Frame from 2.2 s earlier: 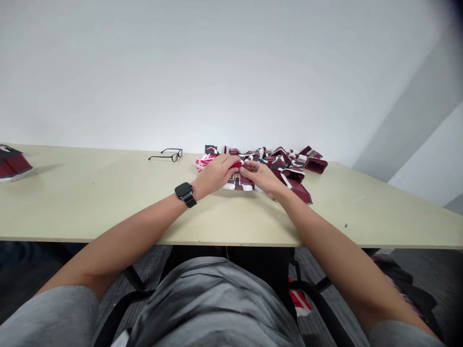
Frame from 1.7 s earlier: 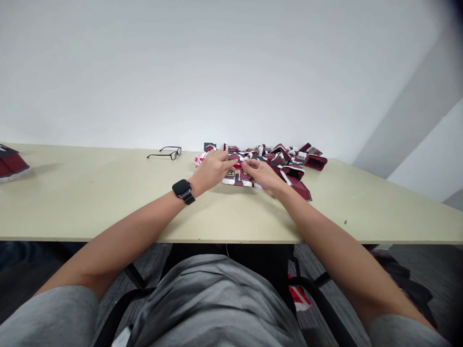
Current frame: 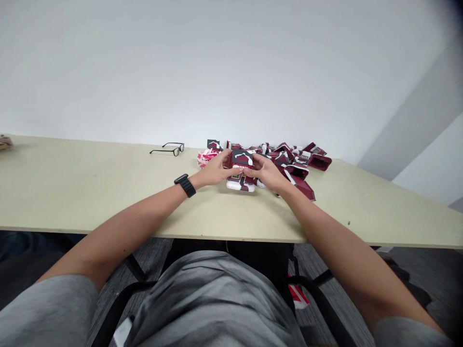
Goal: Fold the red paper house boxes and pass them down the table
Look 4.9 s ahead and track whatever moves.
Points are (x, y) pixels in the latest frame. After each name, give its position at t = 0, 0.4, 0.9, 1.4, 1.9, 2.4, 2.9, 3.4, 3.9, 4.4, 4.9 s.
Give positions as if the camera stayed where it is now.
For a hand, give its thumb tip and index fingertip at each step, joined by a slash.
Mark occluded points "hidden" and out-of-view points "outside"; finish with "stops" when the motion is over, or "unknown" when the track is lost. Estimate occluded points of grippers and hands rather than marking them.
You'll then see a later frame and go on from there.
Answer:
red paper house box: (242, 171) (237, 176) (236, 179) (205, 185) (76, 150) (46, 149) stops
red paper house box: hidden (263, 163) (263, 163) (263, 163) (263, 163) (258, 169) (247, 174) (245, 175) (241, 174) stops
red and white striped paper awning: (240, 169) (236, 174) (235, 178) hidden hidden hidden hidden hidden hidden hidden hidden
red and white striped paper awning: hidden hidden hidden hidden hidden hidden hidden (220, 156) (235, 175) stops
left hand: (245, 169)/(241, 158) (238, 176)/(238, 163) (237, 178)/(236, 170) (223, 173)/(216, 170) (141, 145)/(132, 140) (218, 166)/(219, 156) (214, 162)/(212, 163) (222, 153)/(220, 158) (234, 174)/(235, 178) stops
right hand: (240, 169)/(240, 158) (235, 178)/(238, 165) (235, 179)/(238, 169) (232, 178)/(230, 162) (233, 177)/(230, 171) (260, 164)/(258, 152) (246, 172)/(249, 157) (243, 176)/(248, 161) (241, 181)/(244, 164) stops

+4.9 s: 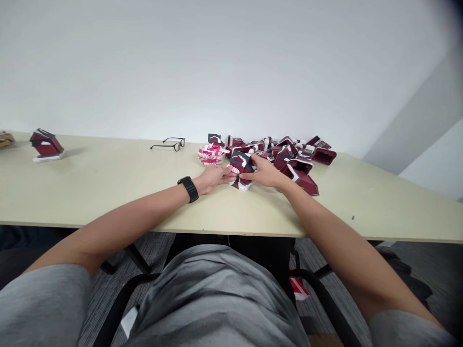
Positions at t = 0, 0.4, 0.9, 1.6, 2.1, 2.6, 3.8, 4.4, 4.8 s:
left hand: (235, 168)/(233, 170) (237, 168)/(234, 172) (237, 166)/(233, 178) (239, 175)/(236, 162) (240, 174)/(237, 163) (240, 175)/(237, 162) (240, 171)/(238, 161) (240, 170)/(239, 161) (242, 177)/(239, 154)

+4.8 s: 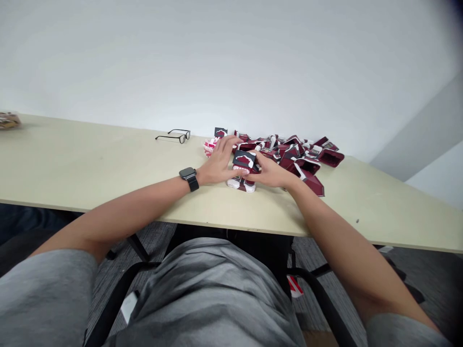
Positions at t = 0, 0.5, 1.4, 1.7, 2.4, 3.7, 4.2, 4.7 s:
red paper house box: (243, 171) (246, 170) (245, 168) (243, 169) (245, 172) (82, 133) stops
red paper house box: hidden hidden hidden hidden hidden (300, 155) (308, 160) (287, 133)
left hand: (247, 173)/(246, 150) (247, 173)/(244, 177) (244, 172)/(236, 162) (242, 172)/(226, 165) (240, 171)/(226, 174) (209, 140)/(210, 138) (212, 147)/(212, 147) (236, 145)/(233, 145)
right hand: (243, 176)/(243, 160) (248, 179)/(244, 159) (241, 176)/(247, 159) (243, 177)/(245, 158) (241, 176)/(242, 160) (291, 158)/(288, 154) (304, 160)/(313, 150) (300, 133)/(304, 124)

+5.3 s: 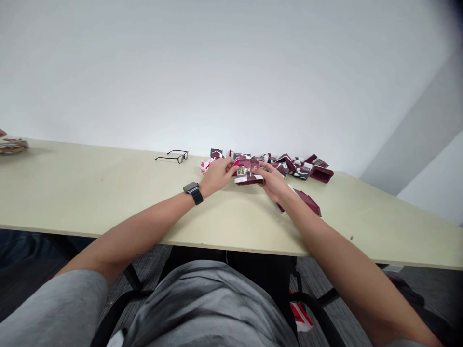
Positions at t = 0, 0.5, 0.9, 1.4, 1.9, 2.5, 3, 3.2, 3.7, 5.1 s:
red paper house box: (248, 172) (245, 175) (245, 175) (245, 177) (246, 178) (246, 180) (236, 187) (214, 193) (97, 161) hidden
red paper house box: (304, 202) (304, 202) (304, 202) (304, 202) (304, 202) (304, 202) (304, 202) (304, 202) (304, 202) (262, 186)
red and white striped paper awning: (238, 164) (242, 168) (243, 170) (243, 170) (245, 171) (244, 177) (236, 187) (214, 193) hidden hidden
left hand: (238, 166)/(236, 169) (239, 169)/(241, 168) (233, 170)/(240, 167) (236, 173)/(240, 175) (236, 172)/(243, 176) (247, 175)/(239, 170) (238, 193)/(234, 175) (217, 196)/(220, 178) (107, 151)/(88, 130) unknown
right hand: (251, 170)/(254, 163) (247, 173)/(250, 165) (246, 175)/(250, 169) (246, 178)/(249, 169) (247, 179)/(248, 164) (246, 180)/(246, 166) (240, 186)/(238, 171) (243, 180)/(238, 170) (276, 163)/(271, 159) (270, 191)/(264, 176)

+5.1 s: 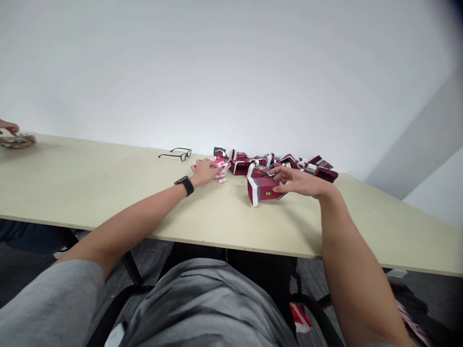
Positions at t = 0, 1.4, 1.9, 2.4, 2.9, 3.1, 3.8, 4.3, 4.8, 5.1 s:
red paper house box: (265, 185) (253, 190) (252, 189) (248, 192) (245, 191) (243, 192) (135, 168) (77, 155) (77, 155) hidden
red and white striped paper awning: (222, 180) (223, 182) (249, 177) (248, 182) (244, 187) (242, 191) hidden hidden hidden hidden
right hand: (273, 191)/(267, 176) (249, 190)/(248, 176) (250, 177)/(249, 179) (247, 178)/(242, 181) (243, 188)/(240, 178) (243, 194)/(240, 179) (250, 171)/(249, 171) (282, 173)/(287, 164) (277, 174)/(294, 162) (273, 178)/(292, 165)

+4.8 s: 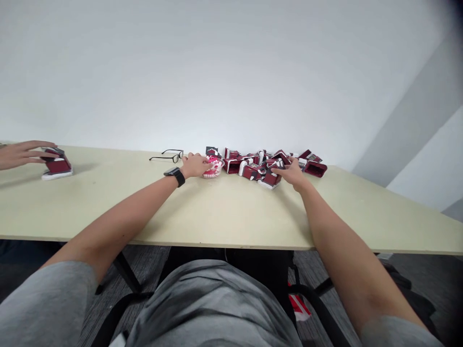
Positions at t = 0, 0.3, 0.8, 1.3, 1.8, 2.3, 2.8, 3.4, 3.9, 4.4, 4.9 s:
red paper house box: (273, 175) (273, 175) (287, 161) (260, 172) (259, 177) stops
left hand: (213, 164)/(209, 165) (210, 166)/(209, 167) (206, 155)/(206, 159) (248, 166)/(245, 171) (248, 168)/(251, 165) (249, 173)/(258, 168) (247, 172)/(256, 167) stops
right hand: (269, 170)/(285, 158) (266, 175)/(284, 161) (282, 156)/(303, 148) (268, 166)/(259, 162) (266, 168)/(254, 164) (264, 169)/(252, 166) (265, 169)/(252, 166) (263, 168)/(252, 168) (263, 167)/(251, 169) stops

